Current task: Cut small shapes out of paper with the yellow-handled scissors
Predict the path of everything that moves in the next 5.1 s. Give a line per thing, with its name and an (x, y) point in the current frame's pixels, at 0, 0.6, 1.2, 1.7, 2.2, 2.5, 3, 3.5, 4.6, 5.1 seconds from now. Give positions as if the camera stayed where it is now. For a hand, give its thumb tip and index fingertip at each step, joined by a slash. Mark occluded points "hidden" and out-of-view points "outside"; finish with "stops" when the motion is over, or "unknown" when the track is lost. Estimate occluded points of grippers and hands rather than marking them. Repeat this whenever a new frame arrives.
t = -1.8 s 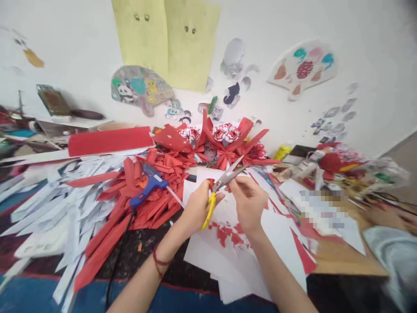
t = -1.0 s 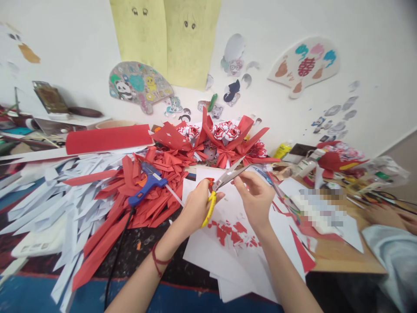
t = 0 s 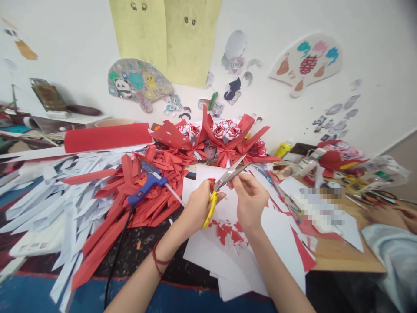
yellow-handled scissors: (216, 187) (216, 186) (214, 187) (211, 184) (213, 186) (209, 183) (214, 186) (218, 189) stops
tiny paper piece: (234, 176) (233, 175) (236, 177) (226, 193) (225, 194) (223, 195) (235, 181) stops
right hand: (236, 177)/(234, 176) (234, 177)/(232, 177) (237, 178)/(235, 179) (228, 195)/(228, 199) (227, 195)/(227, 200) (226, 197)/(224, 197) (236, 185)/(235, 183) (239, 183)/(236, 179) stops

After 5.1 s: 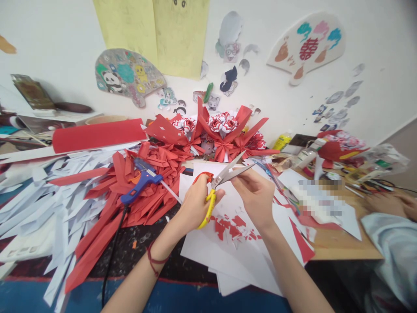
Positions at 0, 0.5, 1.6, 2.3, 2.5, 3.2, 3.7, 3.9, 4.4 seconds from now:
tiny paper piece: (231, 176) (232, 175) (233, 175) (239, 179) stops
right hand: (233, 177)/(229, 174) (233, 177)/(229, 175) (234, 178)/(230, 174) (241, 180)/(234, 177) (241, 181)/(235, 179) (242, 182)/(239, 177) (240, 181)/(237, 177) stops

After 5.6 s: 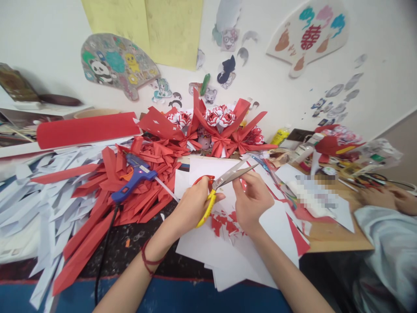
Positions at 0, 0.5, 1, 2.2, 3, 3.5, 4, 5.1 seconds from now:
tiny paper piece: (237, 176) (241, 179) (242, 179) (243, 181) (247, 183) (238, 186) (235, 203) (254, 203)
left hand: (222, 194)/(211, 194) (224, 197)/(213, 190) (224, 197)/(215, 194) (221, 196)/(213, 194) (223, 197)/(212, 196) (223, 197)/(210, 194) (222, 197)/(208, 190) (215, 182)/(206, 173)
right hand: (237, 177)/(237, 176) (242, 182)/(240, 179) (242, 182)/(242, 179) (243, 182)/(243, 182) (247, 186)/(244, 183) (242, 189)/(238, 188) (238, 204)/(236, 208) (258, 204)/(256, 206)

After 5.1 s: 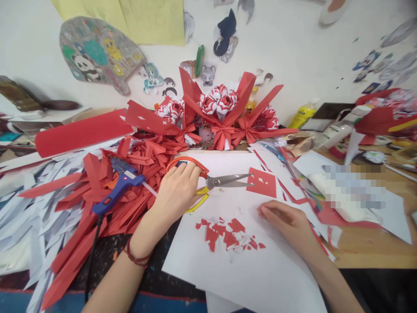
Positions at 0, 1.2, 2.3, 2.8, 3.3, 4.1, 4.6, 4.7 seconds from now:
yellow-handled scissors: (208, 183) (204, 179) (199, 169) (194, 167) (195, 170) stops
left hand: (209, 186)/(197, 176) (190, 177)/(199, 168) (193, 171)/(190, 163) (186, 172)/(185, 161) (188, 174)/(188, 165) stops
right hand: (264, 211)/(262, 212) (265, 214)/(263, 216) (264, 214)/(262, 212) (228, 216)/(225, 218) (215, 217)/(216, 222) (216, 219)/(217, 220) (220, 217)/(220, 219) (217, 219)/(218, 219)

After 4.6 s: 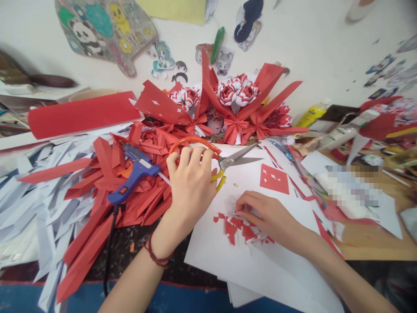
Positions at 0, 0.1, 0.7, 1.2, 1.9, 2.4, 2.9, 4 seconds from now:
yellow-handled scissors: (222, 163) (223, 164) (222, 163) (220, 163) (210, 154) (205, 153) (205, 149) (210, 151)
tiny paper piece: hidden hidden hidden hidden hidden hidden (223, 154) (232, 164)
left hand: (213, 168)/(214, 156) (214, 169)/(215, 157) (214, 169)/(214, 158) (214, 166)/(215, 156) (206, 160)/(201, 149) (211, 157)/(198, 151) (209, 155)/(197, 151) (222, 168)/(207, 153)
right hand: (241, 211)/(240, 213) (238, 213)/(238, 213) (249, 208)/(249, 213) (271, 175)/(270, 179) (281, 163)/(280, 165) (227, 164)/(222, 154) (225, 154)/(222, 157) (239, 164)/(237, 160)

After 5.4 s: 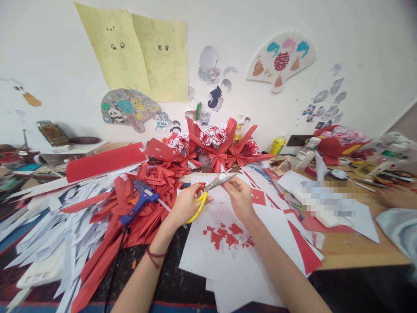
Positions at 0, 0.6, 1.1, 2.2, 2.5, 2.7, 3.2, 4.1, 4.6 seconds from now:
left hand: (212, 197)/(203, 197) (209, 197)/(200, 200) (206, 193)/(196, 196) (209, 198)/(201, 190) (209, 198)/(202, 190) (209, 198)/(201, 190) (209, 198)/(202, 192) (217, 197)/(210, 197) (211, 188)/(206, 192)

